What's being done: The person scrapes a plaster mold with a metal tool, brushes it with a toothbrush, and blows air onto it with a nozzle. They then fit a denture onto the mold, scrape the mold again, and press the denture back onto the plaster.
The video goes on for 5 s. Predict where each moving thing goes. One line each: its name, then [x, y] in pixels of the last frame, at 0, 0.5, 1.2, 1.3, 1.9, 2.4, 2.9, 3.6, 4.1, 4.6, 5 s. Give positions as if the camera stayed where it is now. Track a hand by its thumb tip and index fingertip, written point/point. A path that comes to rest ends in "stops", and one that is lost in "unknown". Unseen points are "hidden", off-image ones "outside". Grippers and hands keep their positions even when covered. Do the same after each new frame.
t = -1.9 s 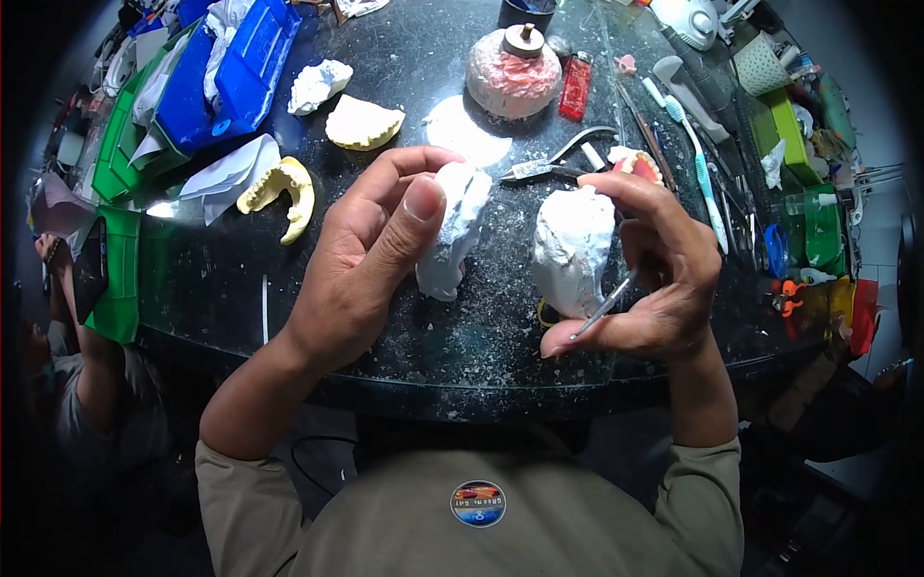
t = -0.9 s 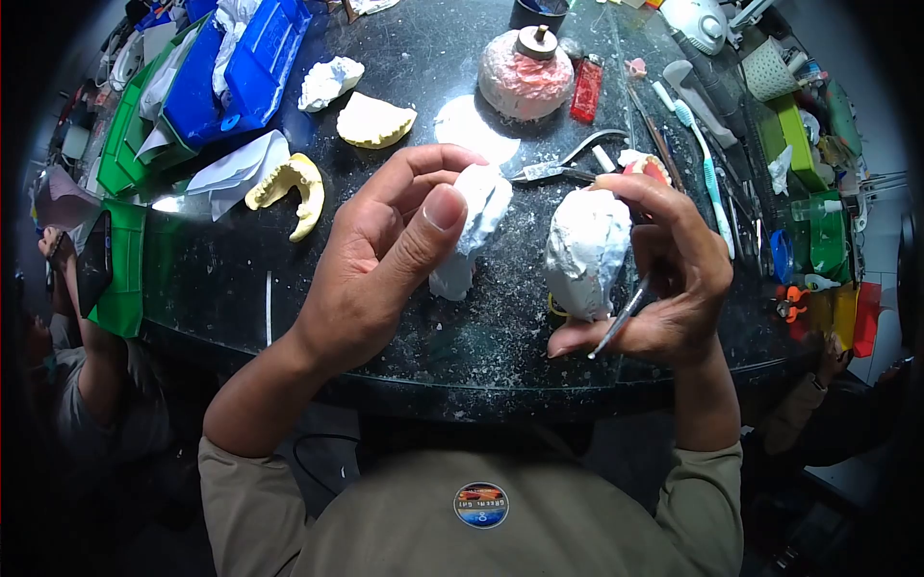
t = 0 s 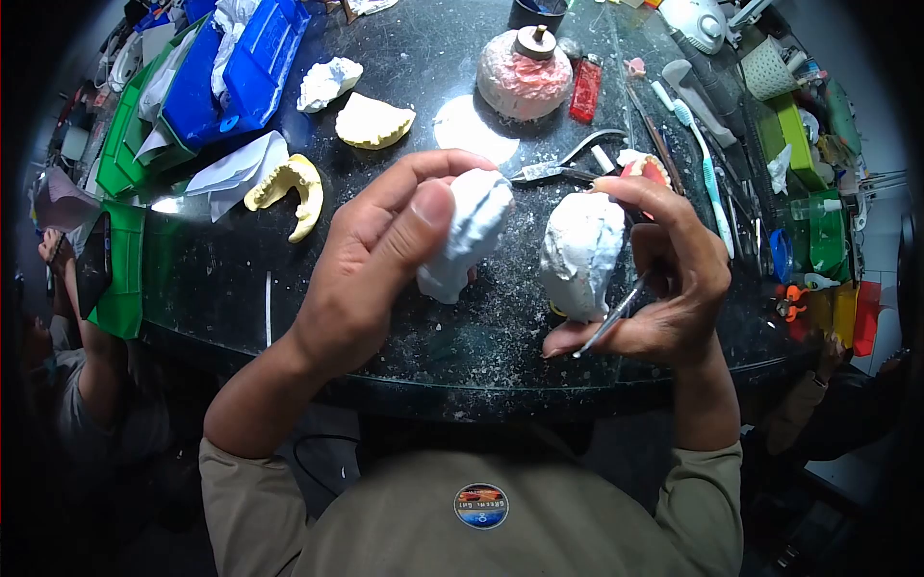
white plaster dental cast: [466, 234] [445, 232] [443, 218] [443, 217] [442, 215] [455, 220] stops
white plaster cast on brass articulator: [583, 254] [588, 231] [577, 220] [578, 220] [578, 221] [578, 221] [578, 221] [578, 221] [572, 260] [579, 267] [578, 268]
metal carving tool: [611, 320] [597, 258] [589, 234] [589, 234] [609, 237] [725, 269] [734, 237] [717, 294] [668, 280] [672, 289] [670, 292]
left hand: [427, 175]/[483, 171] [382, 150]/[490, 180] [342, 132]/[483, 160] [338, 133]/[480, 158] [364, 149]/[469, 157] [388, 179]/[474, 164] [392, 179]/[477, 164] unknown
right hand: [548, 340]/[606, 189] [545, 285]/[609, 187] [530, 273]/[599, 180] [541, 270]/[597, 181] [558, 286]/[604, 172] [849, 255]/[733, 134] [832, 252]/[708, 163] [653, 212]/[651, 168] [564, 325]/[649, 260] [558, 331]/[649, 267] [554, 328]/[651, 270]

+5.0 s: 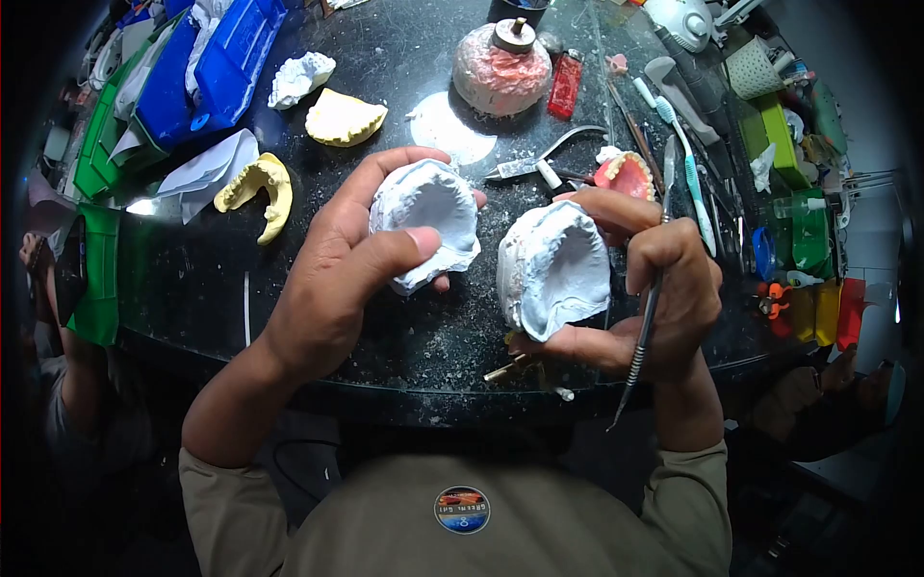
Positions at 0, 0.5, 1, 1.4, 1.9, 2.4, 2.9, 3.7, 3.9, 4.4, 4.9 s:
white plaster cast on brass articulator: [554, 270] [558, 269] [499, 286] [494, 342] [493, 372] [486, 358] [490, 347] [501, 280] [498, 284] [492, 275] [490, 276]
metal carving tool: [653, 294] [661, 301] [693, 304] [677, 349] [668, 349] [668, 365] [652, 368] [644, 378] [634, 378] [617, 388] [621, 397]
left hand: [430, 230]/[449, 162] [429, 221]/[410, 141] [437, 215]/[532, 261] [455, 270]/[517, 340] [465, 299]/[512, 388] [457, 281]/[505, 372] [460, 279]/[513, 348] [445, 261]/[524, 244] [457, 267]/[527, 239] [517, 326]/[527, 241] [515, 332]/[527, 251]
right hand: [530, 332]/[632, 271] [526, 346]/[636, 283] [754, 319]/[632, 247] [610, 364]/[617, 340] [593, 375]/[595, 342] [575, 368]/[578, 339] [567, 364]/[576, 346] [576, 396]/[589, 335] [553, 383]/[572, 340] [541, 364]/[559, 337] [548, 374]/[568, 345]

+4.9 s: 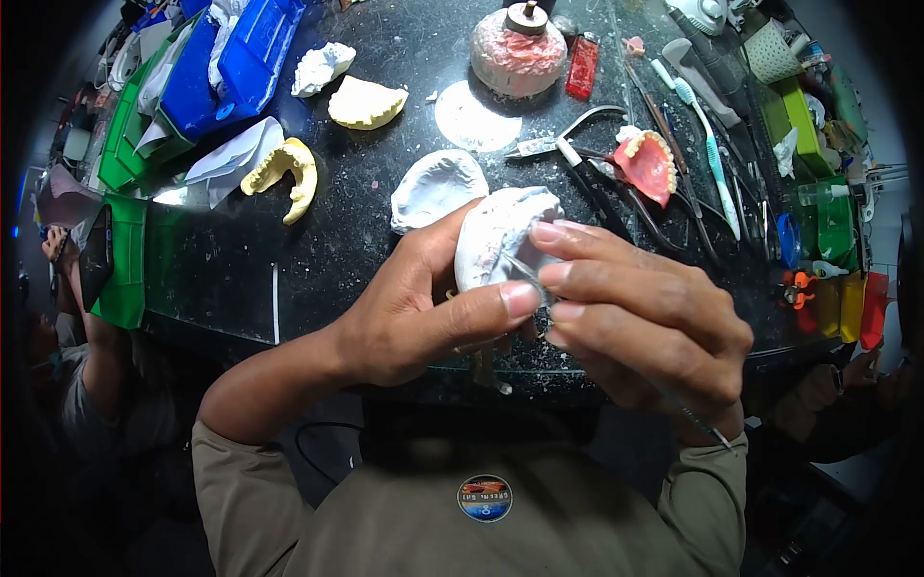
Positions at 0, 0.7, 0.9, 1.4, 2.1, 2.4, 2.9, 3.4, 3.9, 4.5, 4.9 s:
white plaster cast on brass articulator: [507, 245] [511, 216] [508, 217] [492, 215] [500, 212] [497, 246] [502, 162] [489, 245] [239, 444] [227, 455] [223, 415]
metal carving tool: [635, 364] [676, 309] [678, 310] [667, 299] [683, 285] [702, 320] [721, 361] hidden hidden hidden hidden
teal and white toothbrush: [712, 151] [712, 151] [712, 151] [712, 151] [712, 151] [712, 151] [686, 198] [724, 203] [716, 186] stops
metal air blow gun: hidden hidden hidden hidden hidden hidden hidden hidden hidden [248, 321] [323, 509]
left hand: [530, 297]/[545, 223] [513, 277]/[501, 149] [521, 287]/[487, 139] [547, 309]/[499, 148] [542, 312]/[505, 135] [543, 321]/[496, 140] [536, 253]/[511, 140] [493, 359]/[498, 153] [209, 455]/[239, 401] [204, 462]/[218, 432] [188, 412]/[221, 399]
right hand: [562, 339]/[580, 307] [618, 311]/[611, 279] [622, 308]/[614, 276] [607, 298]/[601, 276] [706, 309]/[656, 245] [804, 146]/[790, 126] [689, 279]/[719, 235] [718, 241]/[741, 204] [410, 538]/[399, 530] [244, 347]/[254, 333] [329, 511]/[306, 502]

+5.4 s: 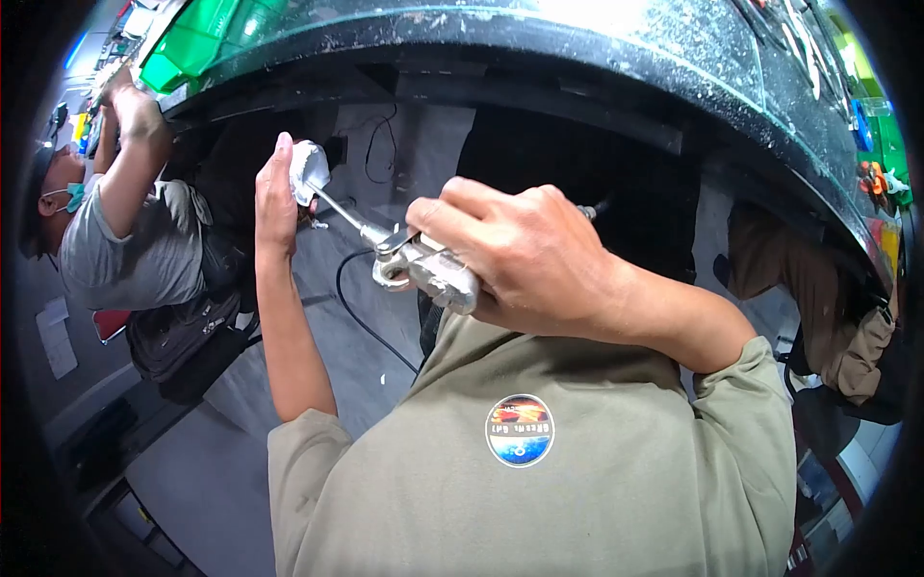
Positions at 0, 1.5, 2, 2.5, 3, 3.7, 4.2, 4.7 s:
white plaster cast on brass articulator: [309, 172] [260, 222] outside outside outside outside stops
metal air blow gun: [416, 263] [285, 111] hidden hidden hidden hidden hidden hidden
left hand: [279, 139]/[313, 156] [214, 231]/[256, 194] outside outside outside unknown
right hand: [439, 275]/[435, 227] [294, 112]/[288, 97] [658, 109]/[647, 92] unknown

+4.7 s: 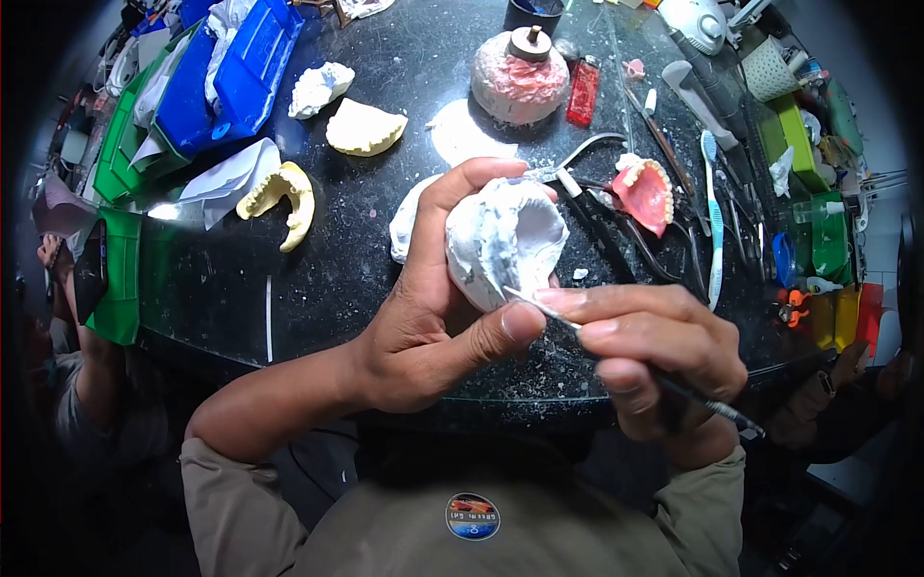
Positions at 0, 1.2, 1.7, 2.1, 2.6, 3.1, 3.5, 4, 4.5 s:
right hand: [584, 376]/[595, 330] [555, 366]/[587, 325] [555, 374]/[585, 336] [570, 375]/[596, 328] [563, 374]/[591, 335] [584, 367]/[613, 322] [590, 377]/[603, 328] [554, 357]/[584, 325] [570, 367]/[597, 329]

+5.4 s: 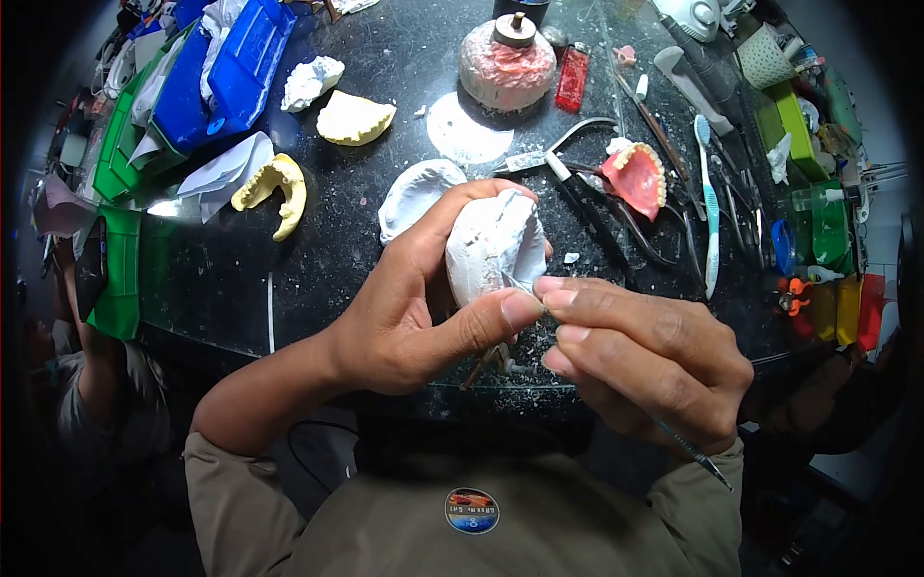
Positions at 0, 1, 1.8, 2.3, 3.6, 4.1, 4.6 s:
white plaster cast on brass articulator: [497, 248] [521, 256] [520, 262] [516, 234] [490, 212] [486, 216] [496, 225]
metal carving tool: [630, 395] [653, 348] [654, 349] [673, 311] [677, 314] [652, 327] [754, 291]
left hand: [532, 311]/[527, 197] [491, 230]/[530, 208] [487, 219]/[541, 218] [480, 228]/[532, 167] [515, 311]/[468, 106] [512, 309]/[466, 113] [521, 317]/[475, 122]
right hand: [551, 359]/[577, 336] [577, 298]/[597, 293] [584, 296]/[604, 286] [611, 309]/[624, 275] [636, 340]/[626, 292] [591, 348]/[592, 300] [774, 298]/[739, 217]

